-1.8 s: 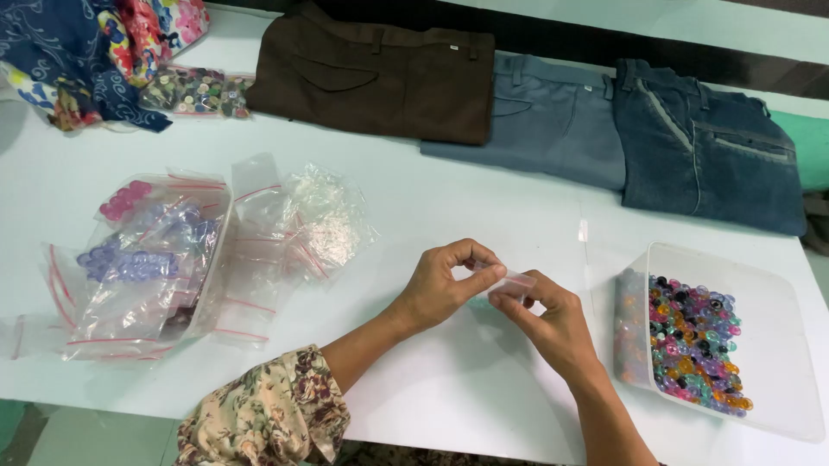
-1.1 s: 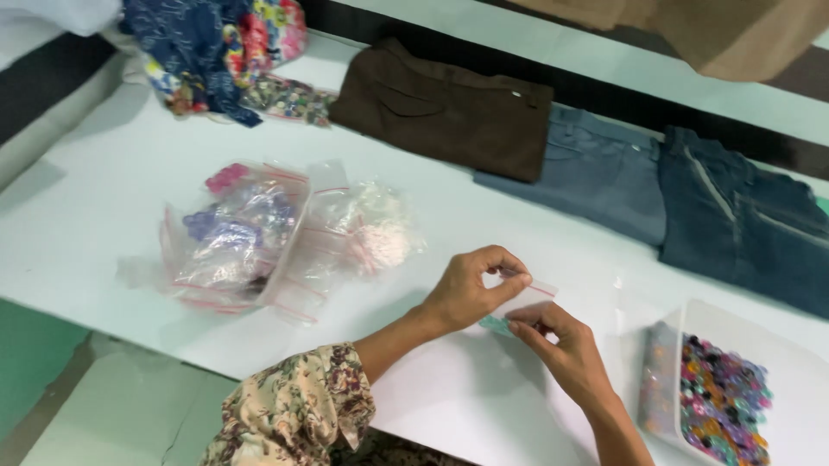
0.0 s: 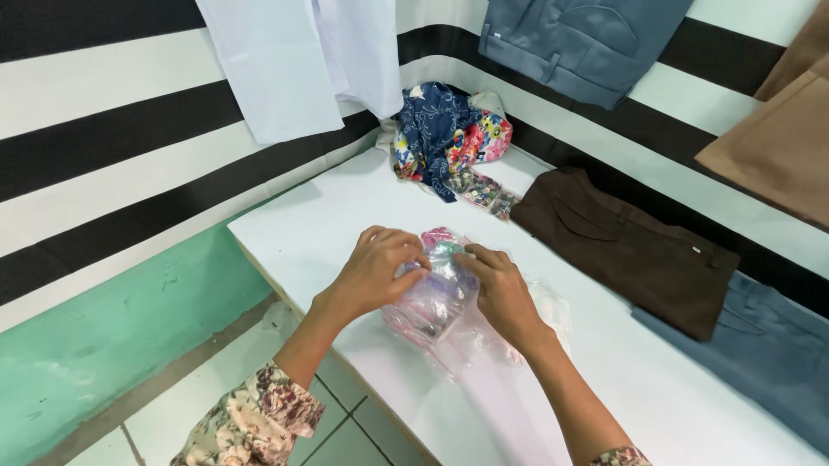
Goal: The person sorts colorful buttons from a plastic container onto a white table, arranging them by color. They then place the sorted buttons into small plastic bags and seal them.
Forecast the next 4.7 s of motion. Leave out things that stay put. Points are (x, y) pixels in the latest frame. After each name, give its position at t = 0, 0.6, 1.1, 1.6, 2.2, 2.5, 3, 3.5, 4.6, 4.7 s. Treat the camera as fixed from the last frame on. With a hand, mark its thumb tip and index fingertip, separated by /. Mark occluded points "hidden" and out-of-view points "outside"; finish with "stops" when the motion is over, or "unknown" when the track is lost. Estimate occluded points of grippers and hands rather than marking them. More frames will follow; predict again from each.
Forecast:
left hand: (426, 275)/(423, 266) (485, 313)/(490, 303) outside outside outside outside outside outside outside outside
right hand: (482, 272)/(454, 260) (556, 335)/(534, 308) outside outside outside outside outside outside outside outside

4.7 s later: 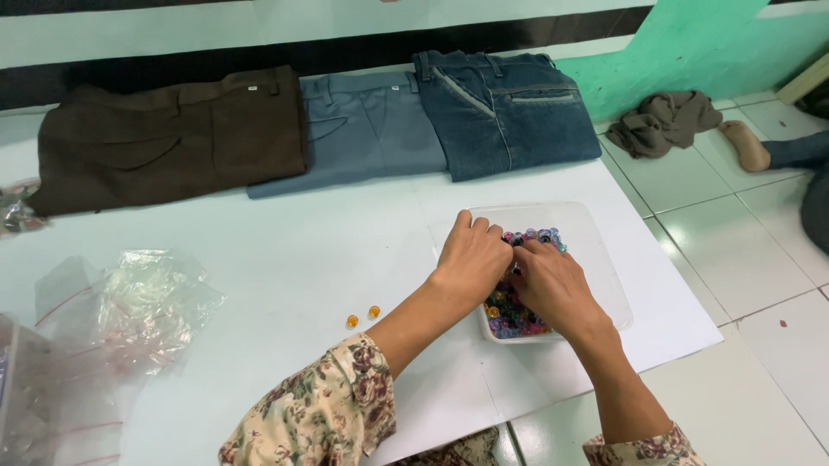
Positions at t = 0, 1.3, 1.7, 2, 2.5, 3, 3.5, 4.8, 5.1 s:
orange button: hidden hidden hidden hidden hidden (457, 312) (368, 376) hidden hidden
left hand: (486, 259)/(488, 258) (379, 338)/(373, 331) (495, 293)/(492, 289) (495, 292)/(493, 291) (490, 284)/(490, 285) (458, 315)/(450, 308) (371, 380)/(362, 373) (489, 300)/(492, 307) (497, 292)/(495, 284)
right hand: (518, 279)/(516, 270) (414, 354)/(406, 336) (538, 302)/(534, 289) (532, 309)/(526, 303) (539, 295)/(526, 284) (536, 281)/(534, 268) (395, 371)/(381, 360) (526, 320)/(517, 313) (525, 316)/(512, 303)

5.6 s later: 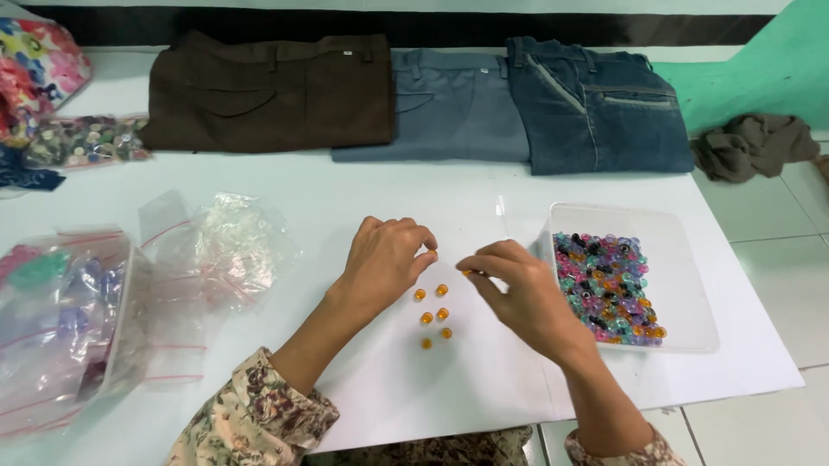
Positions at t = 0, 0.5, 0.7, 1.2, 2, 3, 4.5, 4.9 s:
small clear zip bag with red strip: hidden hidden hidden hidden hidden hidden (266, 298) (333, 257)
orange button: (466, 272) (435, 283) stops
orange button: hidden hidden hidden hidden hidden (427, 249) (416, 266) (416, 266)
orange button: hidden hidden hidden hidden hidden (441, 255) (428, 271) (428, 271)
left hand: (428, 257)/(428, 248) (421, 268)/(420, 259) (486, 256)/(489, 246) (567, 250)/(566, 247) (562, 260)/(562, 256) (421, 248)/(423, 245) (243, 321)/(247, 309) (291, 297)/(269, 242)
right hand: (469, 277)/(462, 268) (448, 275)/(439, 268) (514, 263)/(500, 257) (588, 270)/(581, 263) (599, 268)/(591, 266) (448, 254)/(440, 247) (307, 276)/(310, 276) (347, 285)/(344, 284)

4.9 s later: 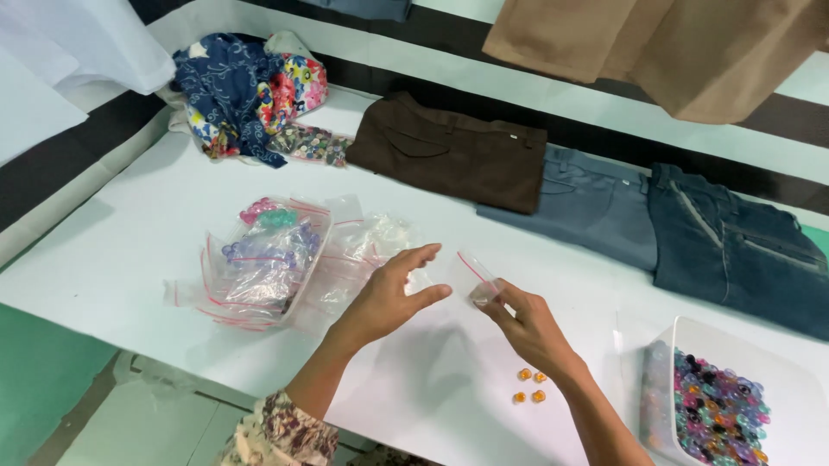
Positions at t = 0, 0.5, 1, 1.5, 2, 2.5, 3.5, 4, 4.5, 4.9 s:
small clear zip bag with red strip: (477, 278) (558, 280) (538, 297) (527, 306) (519, 286) (521, 296) (517, 286) (519, 294) (524, 301) (519, 290)
orange button: (525, 374) (525, 374) (525, 374) (525, 374) (525, 374) (525, 374) (559, 315) (574, 290) hidden hidden
left hand: (447, 294)/(439, 248) (549, 280)/(538, 282) (527, 296)/(524, 299) (533, 335)/(548, 290) (530, 311)/(532, 276) (533, 322)/(535, 285) (529, 310)/(529, 273) (532, 321)/(533, 284) (539, 329)/(538, 292) (531, 316)/(531, 279)
right hand: (481, 304)/(476, 304) (584, 301)/(582, 286) (534, 312)/(541, 299) (536, 326)/(541, 324) (561, 311)/(562, 301) (541, 330)/(540, 320) (528, 332)/(522, 317) (559, 310)/(558, 296) (555, 312)/(554, 294) (553, 330)/(551, 313)

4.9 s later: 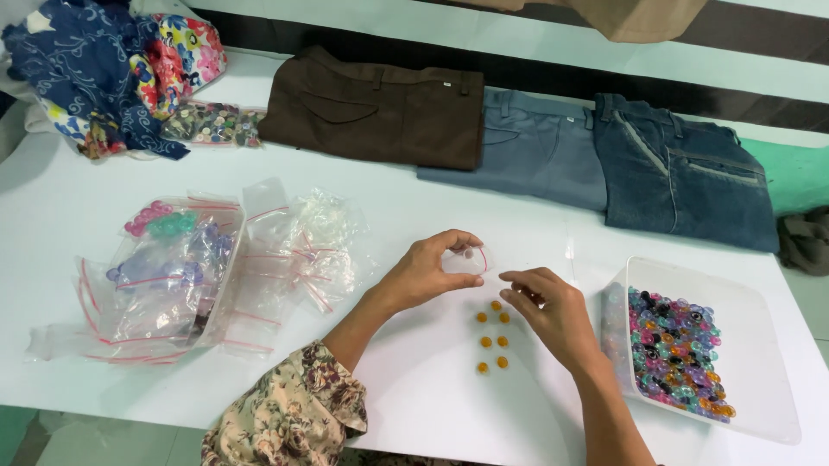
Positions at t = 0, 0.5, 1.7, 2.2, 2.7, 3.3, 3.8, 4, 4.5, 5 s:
small clear zip bag with red strip: (465, 260) (468, 263) (459, 252) (469, 267) (477, 282) (468, 262) (463, 251) (467, 259) (487, 292) (486, 291)
orange button: (481, 317) (481, 317) (481, 317) (503, 301) (501, 290) hidden hidden hidden hidden hidden
orange button: (504, 317) hidden hidden (512, 303) (515, 289) hidden hidden hidden hidden hidden
orange button: (482, 368) (482, 368) (482, 368) (482, 368) (482, 368) (482, 368) (476, 359) (476, 344) (509, 293) hidden
orange button: (501, 362) (501, 362) (501, 362) (501, 362) (501, 362) (501, 362) (508, 334) (511, 323) (518, 293) (512, 295)
left hand: (481, 286)/(478, 245) (483, 290)/(482, 249) (475, 278)/(472, 238) (486, 294)/(485, 254) (495, 308)/(496, 269) (482, 287)/(482, 247) (477, 274)/(477, 243) (480, 281)/(482, 250) (501, 320)/(504, 282) (501, 317)/(502, 281)
right hand: (506, 295)/(502, 277) (499, 315)/(492, 304) (509, 348)/(487, 313) (506, 313)/(498, 297) (511, 297)/(504, 280) (502, 320)/(495, 302) (480, 361)/(474, 366) (482, 343)/(470, 346) (513, 300)/(511, 283) (510, 300)/(509, 272)

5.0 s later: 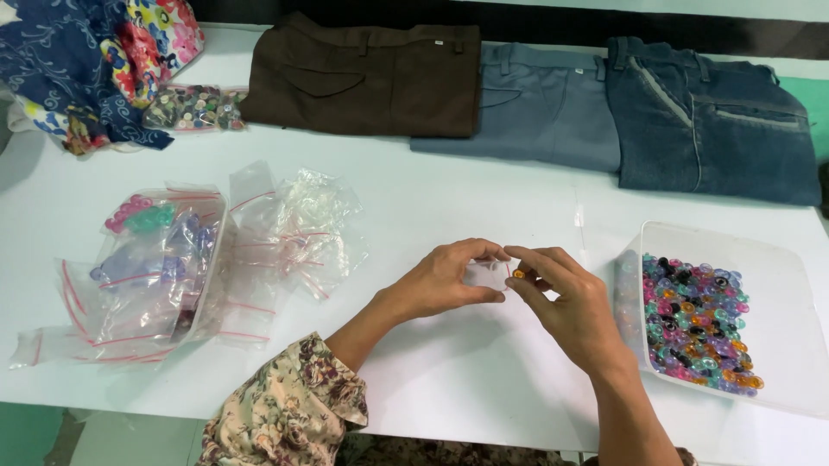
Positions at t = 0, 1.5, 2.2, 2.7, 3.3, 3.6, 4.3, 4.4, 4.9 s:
small clear zip bag with red strip: (487, 273) (501, 280) (499, 271) (497, 274) (509, 263) (509, 265) (491, 276) (488, 270) (284, 261)
left hand: (503, 301)/(505, 261) (505, 260)/(504, 251) (504, 258)/(501, 252) (496, 248)/(495, 247) (507, 276)/(505, 266) (501, 280)/(501, 271) (499, 258)/(498, 252) (488, 255)/(491, 254) (191, 275)/(145, 236)
right hand: (513, 282)/(510, 252) (517, 274)/(518, 228) (524, 264)/(519, 264) (491, 286)/(489, 281) (510, 261)/(505, 259) (535, 253)/(527, 257) (505, 272)/(508, 255) (499, 277)/(497, 265) (299, 262)/(289, 251)

